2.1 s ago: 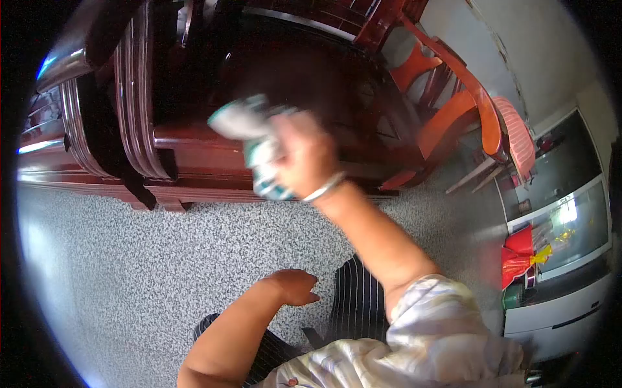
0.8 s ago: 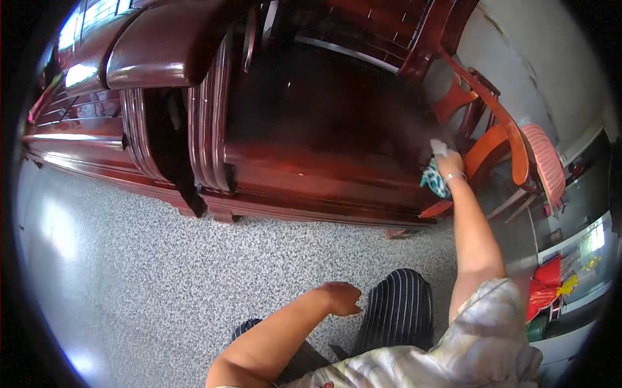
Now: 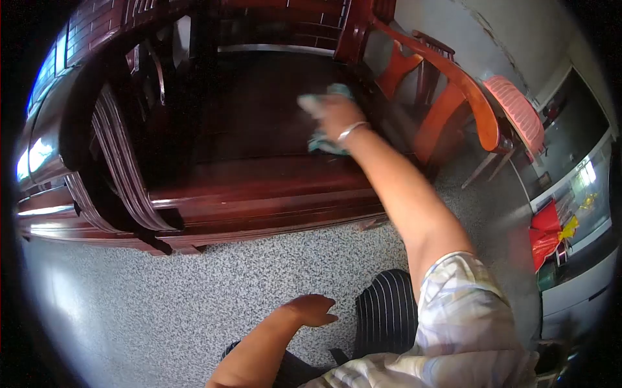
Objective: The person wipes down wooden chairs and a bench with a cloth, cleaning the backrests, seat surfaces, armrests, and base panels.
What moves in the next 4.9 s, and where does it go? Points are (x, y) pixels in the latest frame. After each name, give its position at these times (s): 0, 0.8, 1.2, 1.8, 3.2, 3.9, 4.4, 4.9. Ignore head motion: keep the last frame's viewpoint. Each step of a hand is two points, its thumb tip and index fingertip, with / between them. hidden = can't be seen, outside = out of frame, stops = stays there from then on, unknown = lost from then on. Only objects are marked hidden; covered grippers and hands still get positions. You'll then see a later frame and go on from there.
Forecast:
green and white patterned cloth: (325, 118) (309, 122) (184, 205) (122, 168) (142, 261) (315, 228) (191, 238) (388, 216)
left hand: (338, 320)/(331, 304) (335, 317)/(327, 305) (329, 318)/(320, 310) (326, 321)/(318, 312) (337, 334)/(344, 320) (336, 328)/(340, 319) (353, 320)/(354, 305) (334, 319)/(327, 308)
right hand: (320, 120)/(324, 116) (302, 102)/(306, 88) (166, 178)/(165, 172) (122, 142)/(125, 123) (156, 261)/(149, 254) (332, 229)/(321, 218) (203, 242)/(201, 234) (393, 219)/(394, 214)

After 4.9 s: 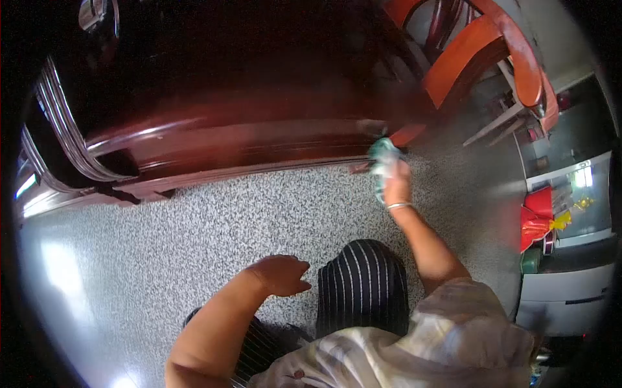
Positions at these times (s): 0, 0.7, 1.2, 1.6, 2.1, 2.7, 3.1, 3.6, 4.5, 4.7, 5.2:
green and white patterned cloth: (384, 162) (265, 180) (389, 165) (368, 177) (358, 179) (377, 179) (265, 180) (355, 164) (120, 210) (172, 199) (132, 207)
left hand: (308, 286)/(301, 270) (315, 280)/(308, 262) (311, 277)/(301, 265) (323, 275)/(312, 259) (327, 265)/(316, 248) (321, 273)/(311, 252) (341, 297)/(336, 270) (325, 299)/(318, 282) (326, 339)/(328, 305) (353, 285)/(332, 275) (306, 351)/(311, 314)
right hand: (390, 166)/(391, 161) (279, 173)/(279, 163) (393, 152)/(395, 148) (373, 180)/(375, 174) (359, 178)/(357, 173) (381, 180)/(378, 177) (271, 179)/(267, 176) (364, 156)/(358, 153) (130, 215)/(126, 206) (192, 204)/(182, 193) (145, 207)/(140, 197)

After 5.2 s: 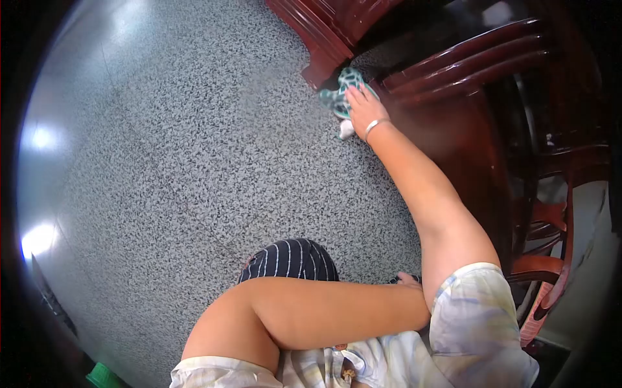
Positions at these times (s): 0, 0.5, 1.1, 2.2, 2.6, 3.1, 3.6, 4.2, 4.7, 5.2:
green and white patterned cloth: (341, 98) (348, 99) (441, 242) (426, 222) (352, 83) (420, 224) (437, 256) (447, 274) (459, 278) (460, 275)
left hand: (406, 336)/(411, 314) (400, 329)/(411, 310) (392, 328)/(386, 313) (400, 337)/(400, 322) (394, 332)/(401, 321) (400, 322)/(400, 314) (403, 320)/(399, 312) (402, 307)/(400, 292) (403, 299)/(399, 283) (503, 279)/(510, 277)
right hand: (355, 117)/(354, 104) (362, 113)/(365, 102) (449, 255)/(450, 253) (442, 230)/(443, 225) (371, 97)/(370, 94) (439, 224)/(440, 222) (451, 255)/(449, 249) (457, 278)/(456, 273) (465, 275)/(468, 272) (462, 277)/(463, 272)

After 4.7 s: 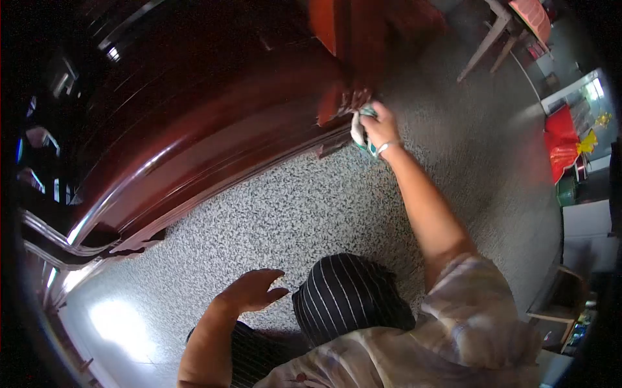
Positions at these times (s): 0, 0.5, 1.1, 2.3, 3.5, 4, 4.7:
green and white patterned cloth: (363, 130) (356, 129) (340, 71) (280, 39) outside (308, 46) (283, 28)
left hand: (287, 293)/(281, 273) (259, 148)/(267, 112) (323, 96)/(306, 35) (306, 104)/(315, 49) (284, 112)/(287, 61) (280, 106)/(286, 65) (293, 96)/(299, 42)
right hand: (362, 117)/(359, 110) (361, 126)/(357, 120) (345, 90)/(335, 80) (288, 52)/(283, 45) (286, 15)/(281, 4) (320, 65)/(307, 63) (289, 53)/(280, 41)

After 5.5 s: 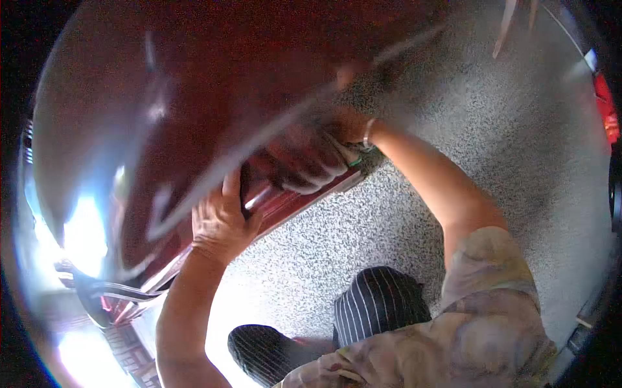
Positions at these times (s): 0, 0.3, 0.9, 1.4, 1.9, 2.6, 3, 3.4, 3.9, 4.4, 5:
green and white patterned cloth: (350, 153) (355, 181) (296, 223) (336, 199) (258, 285) (279, 221) (273, 222) (268, 256) (326, 212) (279, 223) (297, 208)
left hand: (247, 209)/(234, 153) (251, 200)/(227, 154) (263, 314)/(258, 301) (265, 327)/(263, 311) (256, 306)/(251, 293) (308, 224)/(311, 203) (292, 232)/(307, 216) (265, 250)/(248, 235) (304, 198)/(300, 197) (298, 208)/(293, 195) (290, 226)/(297, 209)
right hand: (321, 130)/(314, 125) (360, 169)/(353, 160) (297, 223)/(303, 216) (341, 187)/(351, 174) (259, 276)/(254, 267) (343, 162)/(343, 120) (218, 134)/(260, 47) (218, 116)/(296, 38) (208, 129)/(251, 63) (230, 107)/(260, 58) (211, 127)/(262, 66)

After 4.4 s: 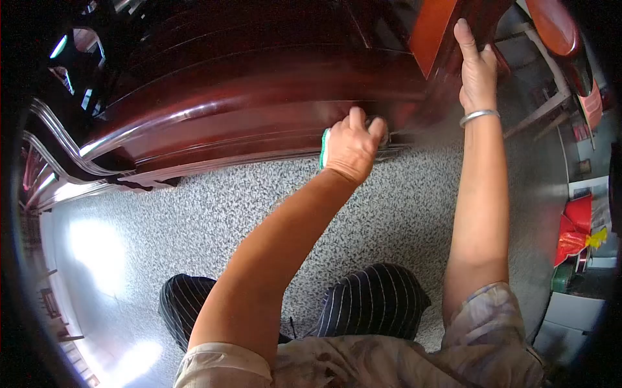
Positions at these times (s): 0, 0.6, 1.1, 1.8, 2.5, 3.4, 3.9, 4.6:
green and white patterned cloth: (335, 145) (352, 143) (320, 142) (210, 171) (153, 194) (96, 197) (102, 182) (78, 197)
left hand: (368, 140)/(378, 124) (335, 156)/(347, 146) (308, 164)/(313, 150) (201, 180)/(200, 164) (145, 208)/(146, 201) (106, 194)/(102, 189) (106, 179)/(108, 175) (87, 188)/(82, 185)
right hand: (453, 27)/(460, 24) (461, 25)/(462, 29) (467, 30)/(472, 37) (470, 26)/(475, 35) (222, 68)/(231, 44) (226, 66)/(232, 44) (228, 65)/(232, 44) (232, 65)/(239, 42)

